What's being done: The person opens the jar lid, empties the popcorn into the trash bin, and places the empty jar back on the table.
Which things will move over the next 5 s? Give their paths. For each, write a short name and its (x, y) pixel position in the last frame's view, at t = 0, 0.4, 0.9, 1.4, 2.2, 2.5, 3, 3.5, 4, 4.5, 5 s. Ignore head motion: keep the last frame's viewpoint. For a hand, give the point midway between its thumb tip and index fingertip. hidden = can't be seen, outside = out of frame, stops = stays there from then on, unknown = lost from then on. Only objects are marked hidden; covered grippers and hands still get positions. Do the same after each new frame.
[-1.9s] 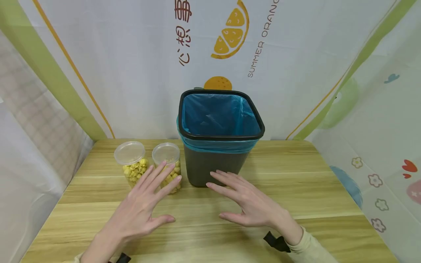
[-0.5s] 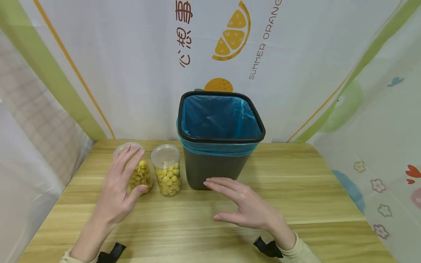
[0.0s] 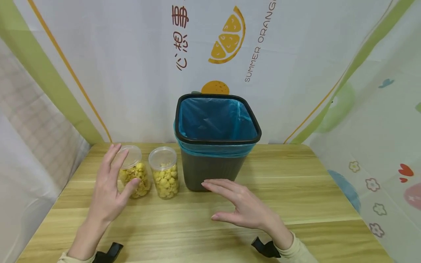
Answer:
clear plastic jar: (134, 174) (134, 174) (134, 174) (134, 174) (133, 174) (135, 174) (135, 174) (131, 172) (126, 175) (127, 177) (150, 180)
clear round jar lid: (128, 155) (128, 155) (128, 155) (128, 155) (126, 157) (127, 156) (127, 156) (124, 155) (121, 156) (122, 157) (151, 162)
yellow popcorn: (136, 179) (136, 179) (136, 179) (136, 179) (134, 178) (134, 178) (134, 178) (130, 176) (123, 179) (124, 181) (144, 186)
left hand: (128, 165) (124, 162) (116, 162) (118, 163) (127, 167) (128, 167) (127, 167) (121, 167) (117, 170) (120, 172) (139, 176)

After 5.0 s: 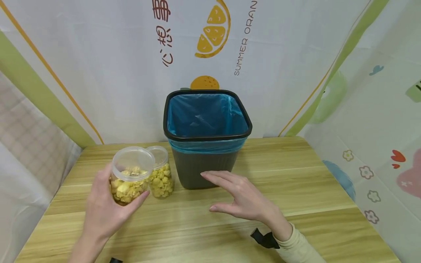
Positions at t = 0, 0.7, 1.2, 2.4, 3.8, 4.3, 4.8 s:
clear plastic jar: (130, 181) (157, 181) (177, 182) (192, 194) (190, 197) stops
clear round jar lid: (133, 162) (164, 165) (189, 169) (216, 184) stops
yellow popcorn: (129, 188) (154, 187) (173, 188) (194, 196) stops
left hand: (126, 178) (154, 178) (175, 180) (196, 192) (197, 195) (197, 197) (195, 193)
right hand: (202, 193) (207, 186) (209, 183) (210, 181) (207, 187) (211, 182) (208, 187)

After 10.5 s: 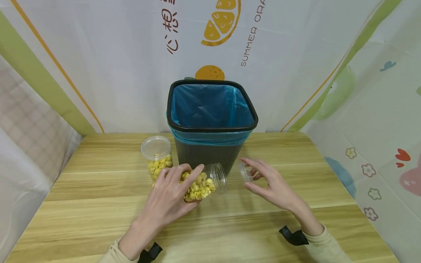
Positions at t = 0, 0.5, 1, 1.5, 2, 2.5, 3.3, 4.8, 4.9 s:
clear round jar lid: (245, 173) (252, 174) (253, 176) (254, 182) (254, 183) (253, 185) stops
right hand: (241, 172) (244, 173) (245, 176) (246, 181) (247, 183) (246, 188) (249, 174) (258, 135) (259, 133)

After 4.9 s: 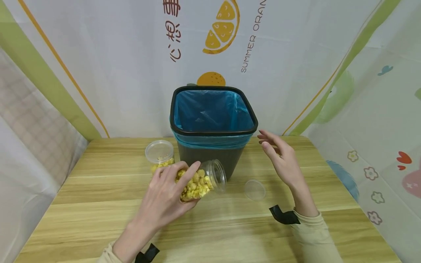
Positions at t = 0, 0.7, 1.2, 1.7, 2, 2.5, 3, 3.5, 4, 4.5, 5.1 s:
clear plastic jar: (189, 183) (184, 178) (176, 173) (169, 165) (170, 156) (175, 134) (182, 116) (181, 106) (175, 103) (176, 98) (179, 96)
yellow popcorn: (195, 186) (190, 181) (180, 176) (173, 169) (174, 159) (180, 137) (187, 121) (190, 111) (188, 108) (189, 105) (193, 104)
left hand: (195, 183) (190, 178) (181, 173) (174, 164) (175, 155) (181, 132) (188, 115) (190, 106) (190, 104) (191, 102) (193, 95)
right hand: (259, 137) (257, 126) (252, 123) stops

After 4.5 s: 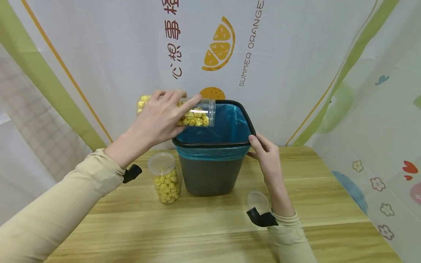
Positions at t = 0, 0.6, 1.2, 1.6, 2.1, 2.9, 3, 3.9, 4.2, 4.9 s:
clear plastic jar: (176, 111) (179, 109) (180, 107) (181, 106) (181, 102) (184, 99) (184, 99) (190, 96) stops
yellow popcorn: (189, 117) (192, 116) (194, 116) (194, 116) (205, 119) (202, 121) (200, 121) (202, 122) (209, 130) hidden
left hand: (190, 114) (192, 108) (195, 105) (194, 105) (193, 106) (195, 106) (196, 107) (201, 109) (200, 109) (198, 106)

